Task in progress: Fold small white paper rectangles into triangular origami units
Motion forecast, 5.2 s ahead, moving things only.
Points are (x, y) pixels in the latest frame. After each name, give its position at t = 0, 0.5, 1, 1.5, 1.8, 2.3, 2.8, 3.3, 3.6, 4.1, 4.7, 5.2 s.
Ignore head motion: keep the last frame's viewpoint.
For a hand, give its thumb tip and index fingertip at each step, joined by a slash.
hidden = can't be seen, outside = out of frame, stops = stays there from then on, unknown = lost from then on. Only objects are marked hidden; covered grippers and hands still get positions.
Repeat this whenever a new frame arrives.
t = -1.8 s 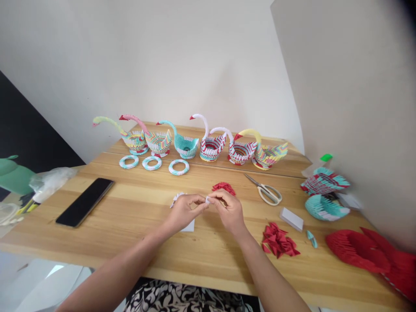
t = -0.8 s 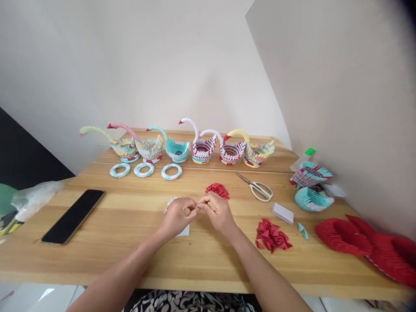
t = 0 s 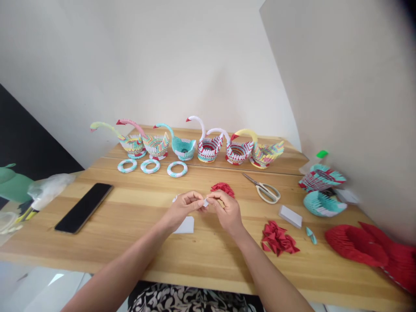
small folded white paper piece: (205, 204) (202, 196) (202, 199) (199, 197) (199, 195) (200, 197) (199, 197) (204, 203) (204, 201) (199, 204) stops
left hand: (204, 201)/(204, 203) (200, 195)/(201, 191) (201, 203)/(205, 197) (198, 197)/(198, 204) (198, 198)/(198, 206) (199, 200)/(199, 208) (203, 201)/(200, 206) (204, 203)/(202, 207) (205, 200)/(203, 203) stops

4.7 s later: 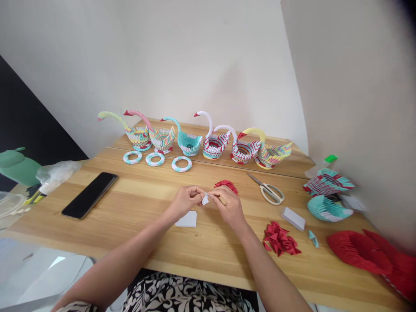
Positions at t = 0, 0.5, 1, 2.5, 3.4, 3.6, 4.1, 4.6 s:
small folded white paper piece: (205, 199) (206, 199) (207, 198) (209, 191) (210, 195) (210, 195) (209, 189) (206, 191)

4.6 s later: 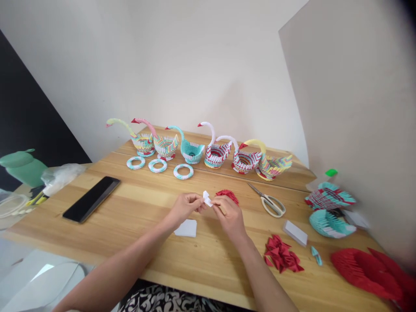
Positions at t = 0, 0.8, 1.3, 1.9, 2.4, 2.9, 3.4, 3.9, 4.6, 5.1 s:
small folded white paper piece: (207, 199) (209, 200) (209, 199) (209, 198) (209, 202) (211, 204) (211, 205) (211, 206) (211, 205) (214, 206)
left hand: (206, 199)/(206, 206) (208, 203)/(208, 209) stops
right hand: (214, 204)/(210, 205) (213, 202)/(215, 206) (213, 201)/(213, 199) (214, 201)/(214, 204) (214, 201)/(213, 203) (213, 202)/(216, 208) (213, 202)/(216, 209) (213, 202)/(216, 208) (213, 201)/(215, 206) (220, 197)/(215, 206)

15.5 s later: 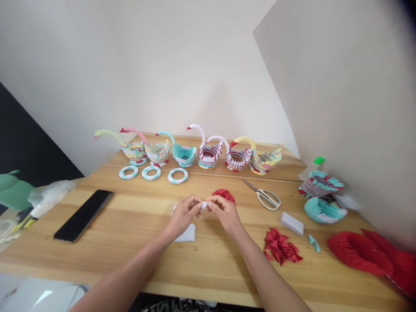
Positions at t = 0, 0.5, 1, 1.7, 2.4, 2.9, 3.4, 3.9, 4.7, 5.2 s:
left hand: (203, 204)/(202, 207) (202, 207)/(202, 202) (201, 204)/(199, 198) (202, 206)/(204, 206) (203, 205)/(203, 208) (203, 208)/(206, 207) (204, 209)/(207, 203) (202, 211)/(209, 202) (202, 204)/(200, 197) (202, 209)/(203, 198)
right hand: (209, 202)/(206, 202) (206, 205)/(206, 202) (208, 203)/(205, 200) (208, 203)/(204, 200) (208, 204)/(204, 201) (208, 204)/(205, 202) (208, 208)/(205, 200) (208, 209)/(203, 199) (207, 205)/(203, 205) (208, 208)/(204, 212)

